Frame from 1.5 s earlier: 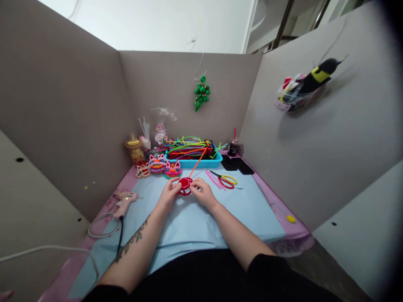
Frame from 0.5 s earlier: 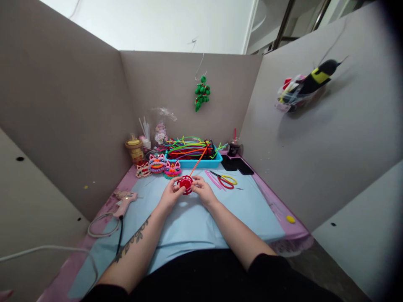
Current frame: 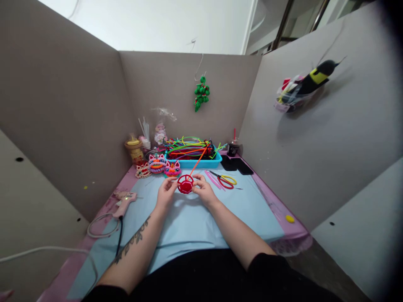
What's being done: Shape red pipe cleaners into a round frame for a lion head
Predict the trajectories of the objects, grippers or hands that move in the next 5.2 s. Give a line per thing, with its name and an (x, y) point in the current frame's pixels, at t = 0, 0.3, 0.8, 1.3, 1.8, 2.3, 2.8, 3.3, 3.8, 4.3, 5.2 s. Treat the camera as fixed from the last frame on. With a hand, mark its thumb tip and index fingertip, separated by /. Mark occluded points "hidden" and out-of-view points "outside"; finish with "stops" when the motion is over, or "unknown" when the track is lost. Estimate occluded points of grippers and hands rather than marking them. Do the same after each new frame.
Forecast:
left hand: (178, 182)/(177, 179) (183, 185)/(182, 183) (186, 188)/(183, 185) (181, 184)/(178, 177) (187, 189)/(181, 177) (184, 187)/(176, 175) (184, 188)/(178, 176) (181, 185)/(175, 175) (184, 188)/(180, 176) (182, 186)/(178, 176) (177, 182)/(171, 175)
right hand: (190, 187)/(191, 188) (189, 188)/(190, 189) (189, 188)/(190, 188) (191, 184)/(192, 185) (190, 185)/(191, 186) (194, 182)/(192, 181) (192, 184)/(189, 181) (189, 185)/(189, 187) (193, 181)/(192, 184) (211, 174)/(209, 175) (208, 176)/(204, 176)

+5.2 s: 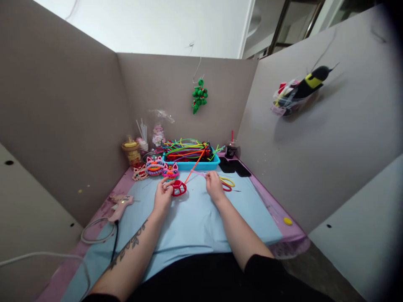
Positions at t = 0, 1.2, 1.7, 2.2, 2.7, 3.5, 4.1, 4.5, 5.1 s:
short pink pipe cleaner: (203, 174) (187, 187) (186, 189) (184, 189) hidden hidden (185, 189) stops
left hand: (174, 185)/(168, 178) (177, 187)/(169, 177) (180, 188)/(172, 178) (180, 188)/(173, 178) (180, 188)/(173, 178) (181, 188)/(174, 178) (182, 190)/(181, 186) (181, 189)/(183, 191) (179, 188)/(177, 182)
right hand: (206, 178)/(202, 178) (191, 186)/(188, 187) (188, 188)/(184, 189) (187, 188)/(185, 189) (187, 188)/(185, 189) (187, 189)/(184, 190) (189, 189)/(186, 189) (188, 190)/(185, 191) (188, 188)/(185, 187)

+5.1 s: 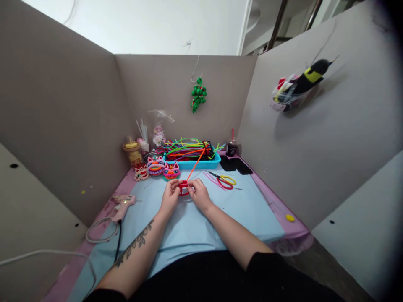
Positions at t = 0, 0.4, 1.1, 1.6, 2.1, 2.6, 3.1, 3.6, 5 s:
left hand: (181, 187)/(178, 181) (182, 190)/(180, 183) (183, 189)/(183, 186) (182, 189)/(183, 187) (183, 189)/(184, 185) (184, 190)/(185, 188) (185, 192)/(186, 193) (183, 190)/(185, 185) (184, 194)/(186, 195)

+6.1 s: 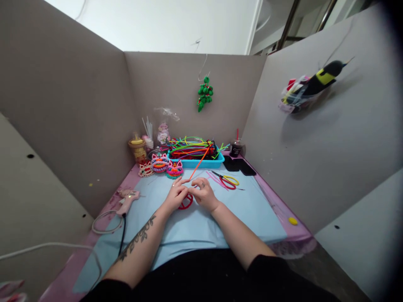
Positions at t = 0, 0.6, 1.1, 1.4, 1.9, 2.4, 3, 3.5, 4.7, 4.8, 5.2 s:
red pipe cleaner round frame: (186, 200) (189, 189) (189, 194) (189, 194) (188, 194) (189, 191) (189, 189) (190, 196) (193, 198) (194, 199) (195, 202)

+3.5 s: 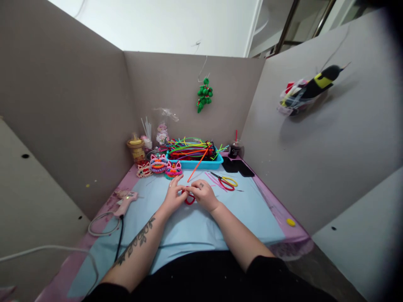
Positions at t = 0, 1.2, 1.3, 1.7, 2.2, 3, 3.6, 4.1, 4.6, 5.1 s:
red pipe cleaner round frame: (190, 197) (192, 199) (193, 200) (194, 203) (191, 194) (184, 185) (185, 186) (185, 184) (181, 185) (181, 185)
short pink pipe cleaner: hidden (203, 170) (203, 170) (203, 171) (192, 181) (189, 185) (190, 188) (189, 187) (189, 185) (191, 183)
left hand: (187, 191)/(188, 192) (188, 192)/(191, 192) (189, 193)/(191, 194) (190, 196)/(192, 195) (185, 188)/(186, 184) (182, 184)/(182, 179) (184, 185)/(185, 180) (187, 185)/(182, 179) (182, 183)/(179, 179) (182, 183)/(177, 175)
right hand: (191, 190)/(185, 189) (190, 189)/(187, 191) (190, 189)/(187, 191) (191, 194)/(187, 195) (193, 184)/(192, 185) (193, 187)/(190, 186) (192, 186)/(191, 185) (190, 186)/(190, 186) (195, 187)/(192, 187) (198, 185)/(198, 186)

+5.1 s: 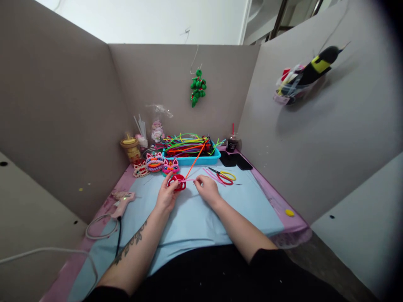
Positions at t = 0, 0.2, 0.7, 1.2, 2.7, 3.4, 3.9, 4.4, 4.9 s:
red pipe cleaner round frame: (178, 183) (178, 184) (182, 182) (179, 181) (182, 182) (183, 181) (182, 181) (181, 182) (187, 180)
short pink pipe cleaner: (188, 180) (188, 180) (187, 180) (187, 181) (188, 179) (184, 183) (186, 183) (186, 185) (180, 184)
left hand: (179, 181)/(173, 173) (178, 181)/(175, 176) (180, 182)/(176, 175) (182, 184)/(174, 173) (187, 186)/(179, 175) (185, 186)/(178, 180) (187, 188)/(184, 179) (190, 191)/(188, 180) (179, 183)/(174, 176)
right hand: (196, 181)/(195, 183) (194, 181)/(195, 183) (188, 182)/(190, 182) (189, 182)/(190, 183) (191, 180)/(191, 183) (189, 183)/(188, 185) (192, 183)/(188, 184) (188, 182)/(188, 185) (193, 179)/(193, 181)

